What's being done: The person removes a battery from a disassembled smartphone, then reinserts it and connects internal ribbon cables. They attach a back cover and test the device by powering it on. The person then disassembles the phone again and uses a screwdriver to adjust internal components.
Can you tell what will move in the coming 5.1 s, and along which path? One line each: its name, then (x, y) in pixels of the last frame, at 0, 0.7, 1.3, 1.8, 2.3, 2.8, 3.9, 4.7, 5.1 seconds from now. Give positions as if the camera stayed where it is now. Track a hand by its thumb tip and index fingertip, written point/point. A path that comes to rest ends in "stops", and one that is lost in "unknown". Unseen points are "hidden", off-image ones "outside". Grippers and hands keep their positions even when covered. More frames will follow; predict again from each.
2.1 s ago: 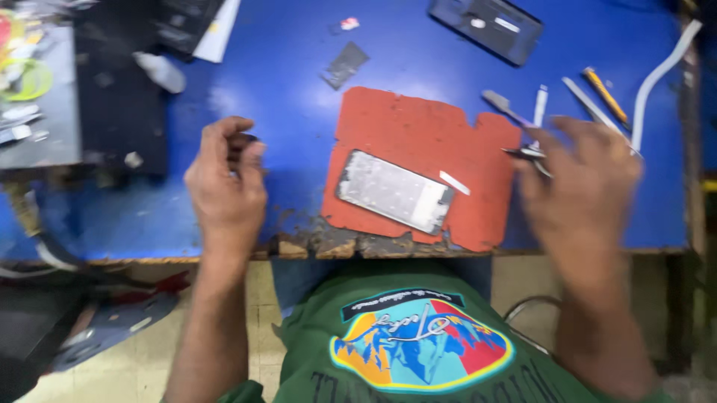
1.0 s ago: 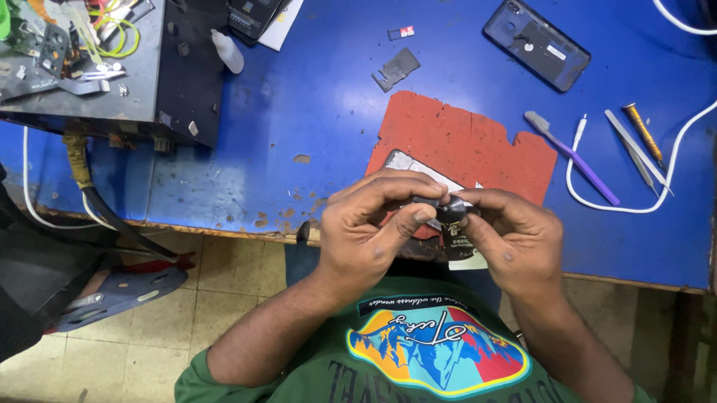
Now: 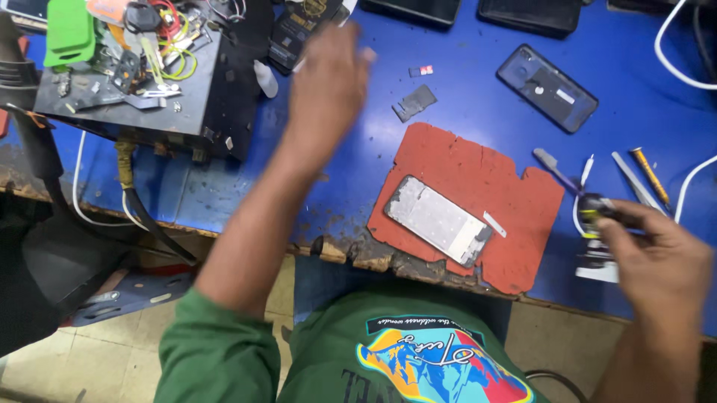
black and yellow glue tube: (596, 235) (690, 230) stops
small black glue cap: (580, 188) (627, 189) stops
disassembled smartphone body: (438, 219) (438, 219) (447, 222) (454, 224) (462, 230) (462, 227) (414, 173) (407, 171) (411, 177)
green-backed phone screen with ribbon cable: (298, 29) (343, 27) (500, 187) (647, 214) (587, 214) (558, 193) (535, 219) (525, 236) (599, 263)
left hand: (367, 62)/(356, 37) (325, 23)/(320, 14) (471, 186)/(482, 178) (430, 226)/(446, 175) (449, 226)/(461, 207) (472, 188)/(479, 173) (433, 181)/(413, 126) (423, 175)/(407, 122) (427, 181)/(413, 131)
right hand: (604, 223)/(611, 209) (716, 223)/outside (559, 233)/(468, 200) (662, 284)/(588, 221) (587, 277)/(558, 212) (574, 239)/(536, 195) (495, 276)/(542, 228) (486, 285)/(540, 240) (515, 291)/(592, 237)

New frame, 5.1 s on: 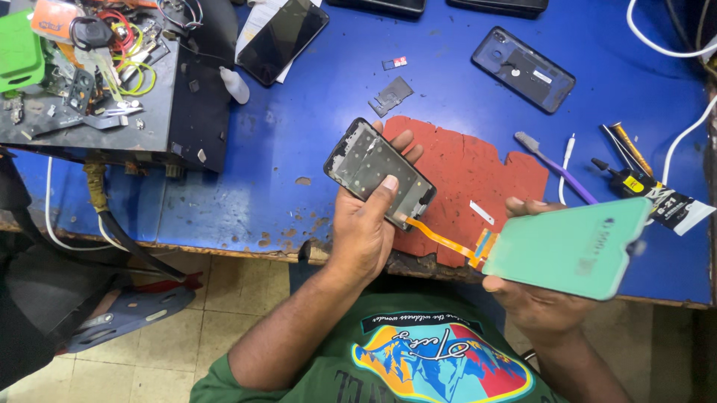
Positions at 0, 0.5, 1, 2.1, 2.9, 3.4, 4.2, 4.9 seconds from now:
disassembled smartphone body: (380, 175) (384, 179) (391, 185) (394, 187) (415, 221) (426, 236) (416, 184) (416, 192)
green-backed phone screen with ribbon cable: (566, 249) (501, 229) (468, 219) (393, 185) (413, 223) (425, 238) (415, 181) (414, 197)
left hand: (396, 178)/(379, 126) (400, 185)/(389, 135) (408, 193)/(393, 137) (398, 190)/(395, 145) (377, 215)/(388, 177) (384, 220)/(387, 188) (399, 192)/(377, 137) (419, 212)/(402, 163)
right hand: (490, 282)/(560, 222) (444, 266)/(516, 210) (419, 257)/(478, 200) (421, 235)/(428, 201) (451, 255)/(454, 232) (459, 255)/(465, 236) (457, 201)/(444, 187) (442, 222)/(454, 201)

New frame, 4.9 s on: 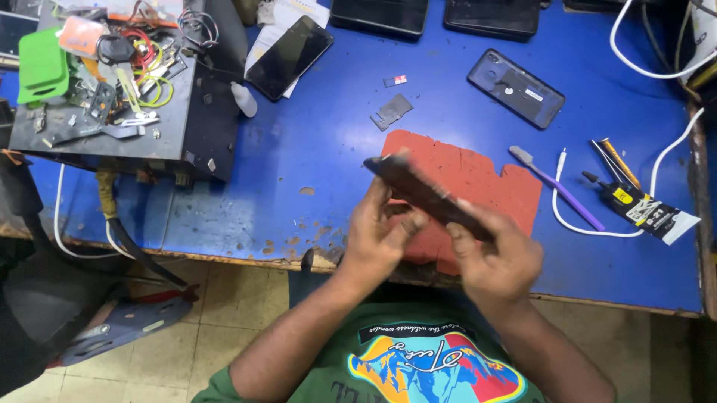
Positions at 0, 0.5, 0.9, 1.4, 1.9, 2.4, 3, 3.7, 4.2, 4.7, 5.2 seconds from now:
disassembled smartphone body: (428, 196) (406, 219) (412, 224) (417, 220) (414, 217) (398, 209) (423, 223) (424, 230) stops
green-backed phone screen with ribbon cable: (426, 200) hidden hidden hidden hidden hidden (420, 225) (422, 232) stops
left hand: (431, 214)/(417, 167) (421, 222)/(434, 195) (435, 230)/(442, 210) (438, 229)/(441, 230) (432, 233)/(426, 237) (414, 206)/(413, 173) (405, 204)/(388, 177) (426, 233)/(406, 203) (426, 236)/(406, 205) stops
right hand: (451, 227)/(464, 207) (420, 273)/(414, 265) (459, 243)/(459, 228) (448, 234)/(436, 209) (439, 230)/(427, 203) (421, 273)/(441, 226) (444, 254)/(446, 227) (453, 246)/(453, 244) (455, 250)/(454, 248) (452, 253)/(451, 250) (449, 254)/(448, 250)

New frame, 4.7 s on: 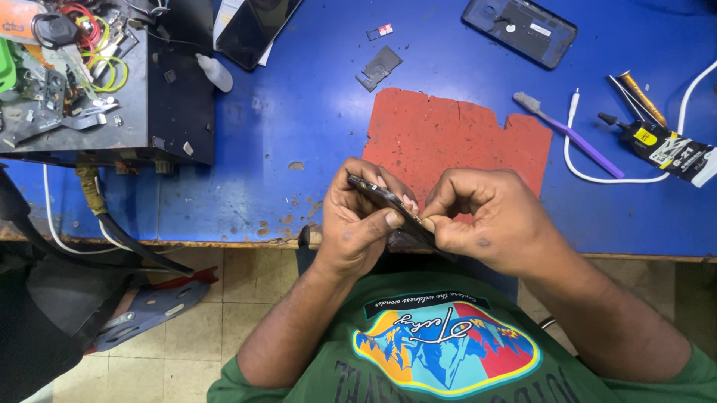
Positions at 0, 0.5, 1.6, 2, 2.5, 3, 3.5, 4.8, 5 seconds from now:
right hand: (436, 226)/(433, 223) (433, 228)/(431, 225) (431, 227)/(431, 223) (431, 228)/(431, 224) (431, 227)/(430, 225) (429, 226)/(430, 225) (431, 226)/(432, 224) (433, 225)/(434, 221) (436, 220)/(427, 192)

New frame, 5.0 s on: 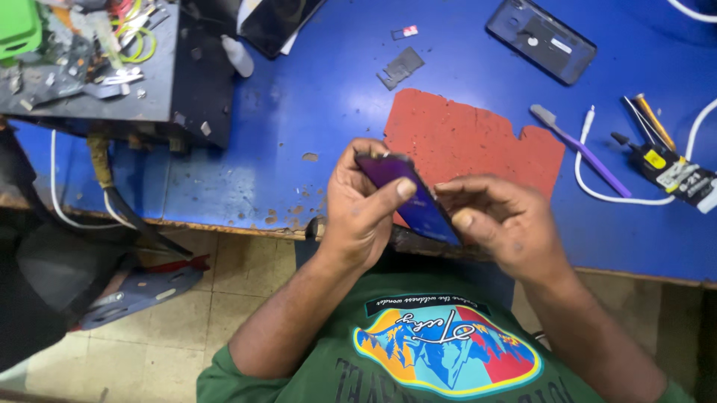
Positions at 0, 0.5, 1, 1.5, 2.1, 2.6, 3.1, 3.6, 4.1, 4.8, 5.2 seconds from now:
disassembled smartphone body: (412, 198) (421, 168) (423, 168) (418, 163) (585, 116) (601, 134) (522, 143) (497, 153) (445, 170) (428, 195) (425, 194)
green-backed phone screen with ribbon cable: (410, 199) (419, 169) (421, 169) (415, 163) (584, 116) (601, 134) (521, 144) (494, 156) (443, 173) hidden hidden
left hand: (408, 186)/(386, 158) (398, 147)/(399, 116) (404, 152)/(402, 116) (394, 149)/(390, 113) (475, 241)/(468, 173) (397, 204)/(371, 141) (410, 207)/(385, 143) (404, 201)/(380, 142) (342, 167)/(310, 122) (308, 309)/(316, 307) (323, 293)/(327, 278)
right hand: (454, 220)/(447, 192) (436, 203)/(430, 188) (440, 205)/(433, 189) (444, 202)/(435, 182) (567, 154)/(596, 127) (582, 173)/(612, 147) (533, 169)/(548, 151) (514, 171)/(525, 159) (479, 182)/(471, 164) (463, 215)/(455, 192) (492, 195)/(497, 192)

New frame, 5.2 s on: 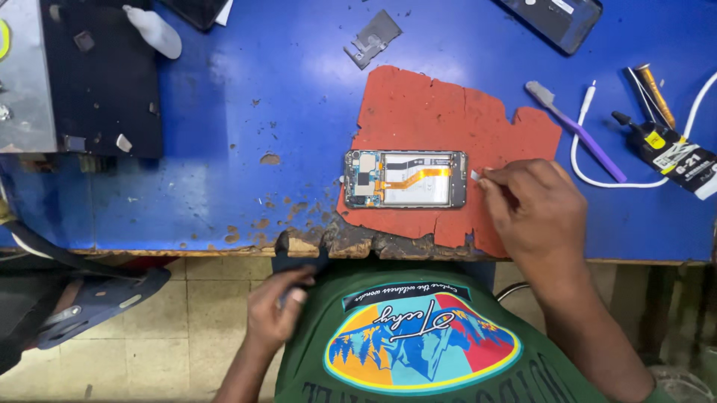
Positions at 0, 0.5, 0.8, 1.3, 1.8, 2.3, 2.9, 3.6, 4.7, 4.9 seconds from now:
disassembled smartphone body: (406, 179) (406, 179) (411, 183) (421, 180) (417, 180) (416, 191) (416, 191) (409, 194) (405, 196) (404, 197)
small black internal cover plate: (372, 39) (372, 39) (372, 39) (372, 39) (372, 39) (365, 45) (363, 165) (381, 191) stops
thin silver metal blade: (477, 177) (513, 176) (536, 175) stops
left hand: (296, 288)/(298, 269) (351, 208)/(351, 166) (365, 217)/(363, 138) (374, 219)/(373, 135) (379, 220)/(376, 134) (352, 189)/(329, 139) (378, 170)/(383, 188) (326, 197)/(327, 175) (367, 227)/(368, 167) (367, 227)/(368, 167)
right hand: (487, 179)/(493, 176) (523, 166)/(540, 166) (452, 219)/(454, 152) (452, 215)/(454, 148) (434, 145)/(442, 106) (373, 69)/outside (386, 203)/(399, 148) (408, 233)/(397, 197) stops

